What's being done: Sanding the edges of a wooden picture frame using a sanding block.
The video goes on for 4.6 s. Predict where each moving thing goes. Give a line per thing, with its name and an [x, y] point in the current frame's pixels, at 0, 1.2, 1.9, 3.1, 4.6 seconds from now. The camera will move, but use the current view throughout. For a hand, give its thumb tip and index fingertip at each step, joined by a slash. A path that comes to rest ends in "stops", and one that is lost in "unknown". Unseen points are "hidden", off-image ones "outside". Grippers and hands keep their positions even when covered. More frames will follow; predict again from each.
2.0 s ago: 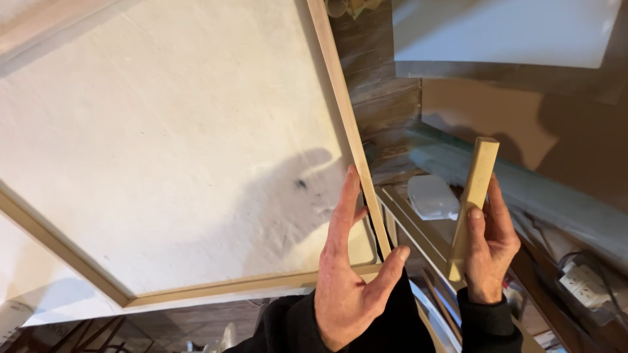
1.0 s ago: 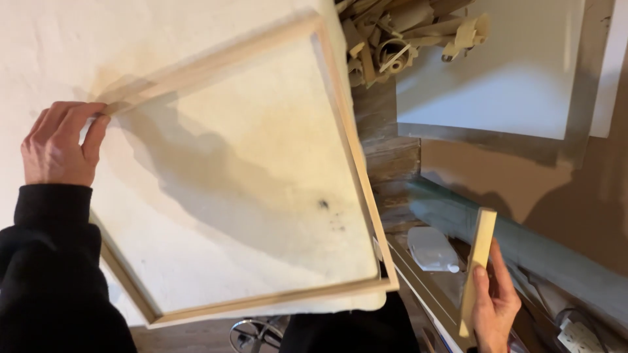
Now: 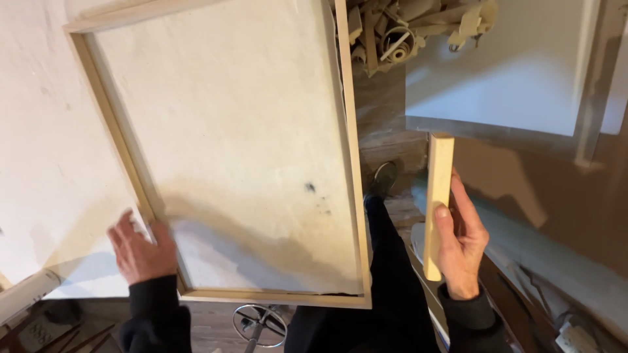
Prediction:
light wooden picture frame: [235, 162] [238, 122] [217, 125] [245, 141] [224, 123]
long yellow sanding block: [438, 207] outside [351, 6] outside [404, 181]
left hand: [156, 217]/[140, 211] outside outside outside unknown
right hand: [441, 206]/[456, 176] [358, 5]/outside [352, 11]/outside outside [405, 193]/[416, 156]

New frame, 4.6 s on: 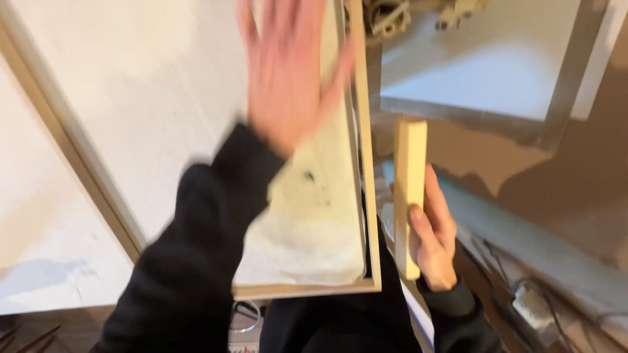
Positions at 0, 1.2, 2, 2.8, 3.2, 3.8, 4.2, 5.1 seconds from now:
light wooden picture frame: [211, 118] [234, 156] [226, 179] [231, 194] [234, 191] [234, 196] [238, 207] [234, 202]
long yellow sanding block: [410, 196] [385, 250] [375, 234] [381, 234] [380, 244] [381, 272] [380, 289] [378, 251]
right hand: [412, 210]/[424, 170] [381, 252]/[395, 208] [373, 247]/[388, 203] [376, 261]/[399, 220] [377, 259]/[396, 220] [376, 280]/[396, 240] [376, 289]/[394, 249] [373, 268]/[391, 228]

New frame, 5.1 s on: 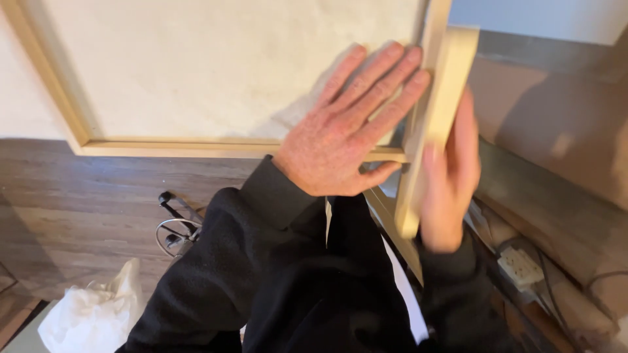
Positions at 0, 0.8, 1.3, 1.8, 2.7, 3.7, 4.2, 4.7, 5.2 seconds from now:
light wooden picture frame: [226, 64] [224, 55] [228, 56] [227, 55] [217, 46] outside outside outside outside
long yellow sanding block: [436, 129] [430, 163] [441, 103] [445, 79] [448, 59] [433, 69] [416, 115] [413, 164] [412, 106]
left hand: [404, 169]/[421, 71] [403, 167]/[419, 69] [402, 167]/[421, 68] [405, 167]/[419, 69] [401, 167]/[415, 68] [399, 165]/[413, 72] [394, 162]/[408, 70] stops
right hand: [428, 149]/[457, 99] [424, 161]/[453, 109] [434, 123]/[464, 76] [438, 102]/[470, 54] [443, 79]/[481, 22] [430, 124]/[452, 65] [411, 151]/[432, 102] [410, 189]/[423, 144] [412, 156]/[426, 108]

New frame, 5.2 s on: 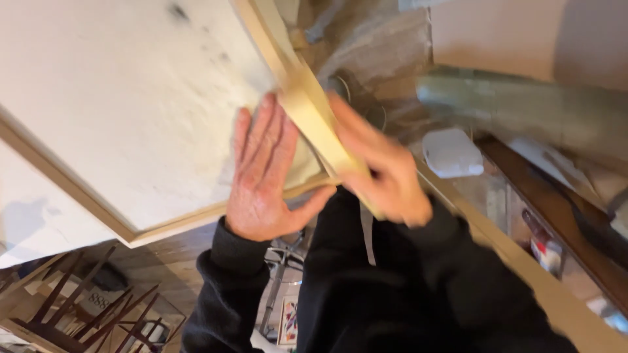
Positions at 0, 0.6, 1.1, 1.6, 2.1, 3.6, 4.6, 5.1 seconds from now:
light wooden picture frame: [147, 98] [142, 94] [131, 109] [146, 163] [150, 163] [147, 156] [148, 158] [159, 122]
long yellow sanding block: [324, 135] [335, 149] [357, 189] [348, 126] [352, 131] [361, 185] [342, 124] [316, 95]
left hand: [331, 185]/[287, 113] [333, 189]/[290, 113] [332, 189]/[288, 112] [328, 195]/[276, 112] [331, 194]/[282, 112] [334, 202]/[297, 121] [335, 200]/[301, 123] [337, 196]/[303, 119]
right hand: [343, 180]/[338, 132] [350, 189]/[348, 141] [361, 209]/[361, 161] [343, 177]/[355, 116] [346, 177]/[365, 113] [357, 202]/[374, 142] [338, 167]/[357, 97] [334, 141]/[339, 84]

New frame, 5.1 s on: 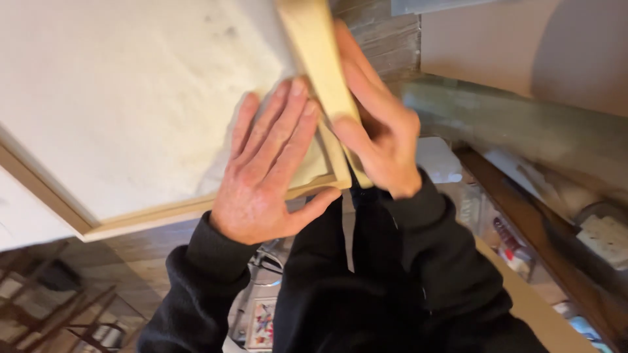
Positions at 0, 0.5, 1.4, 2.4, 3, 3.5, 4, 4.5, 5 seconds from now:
light wooden picture frame: [152, 98] [173, 73] [114, 45] [182, 51] [124, 122] [144, 137] [152, 139] [145, 139] [143, 131]
long yellow sanding block: [326, 83] [326, 95] [370, 219] [383, 165] [351, 165] [341, 92] [350, 82] [345, 85] [344, 64]
left hand: [340, 193]/[313, 106] [342, 192]/[310, 106] [341, 192]/[310, 105] [351, 193]/[318, 109] [337, 181]/[295, 89] [339, 183]/[294, 83] [344, 186]/[305, 87] [338, 184]/[297, 86] [340, 184]/[300, 84]
right hand: [341, 133]/[350, 73] [345, 152]/[347, 102] [378, 240]/[380, 211] [394, 199]/[399, 139] [344, 180]/[359, 112] [336, 136]/[366, 60] [345, 109]/[379, 39] [337, 107]/[368, 30] [340, 81]/[367, 8]

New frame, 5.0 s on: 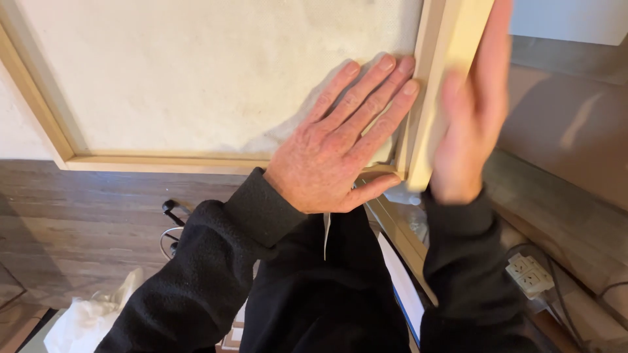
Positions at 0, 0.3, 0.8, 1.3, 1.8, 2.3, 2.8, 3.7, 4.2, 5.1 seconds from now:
light wooden picture frame: [216, 74] [204, 68] [206, 77] [205, 78] [258, 56] [311, 45] [323, 39] outside hidden hidden
long yellow sanding block: [448, 74] [417, 188] [429, 152] [438, 110] [429, 104] [429, 101] [405, 151] [408, 240] [403, 218] [413, 211]
left hand: [400, 185]/[411, 79] [403, 182]/[405, 75] [396, 184]/[403, 79] [399, 188]/[406, 83] [401, 182]/[406, 83] [401, 187]/[411, 90] [403, 192]/[407, 94] [392, 241]/[385, 227] outside unknown
right hand: [447, 88]/[487, 30] [413, 191]/[443, 127] [420, 173]/[451, 117] [429, 139]/[467, 75] [428, 135]/[458, 73] [424, 154]/[446, 94] [406, 195]/[421, 149] [403, 254]/[422, 219] [402, 233]/[423, 184] [407, 225]/[432, 177]

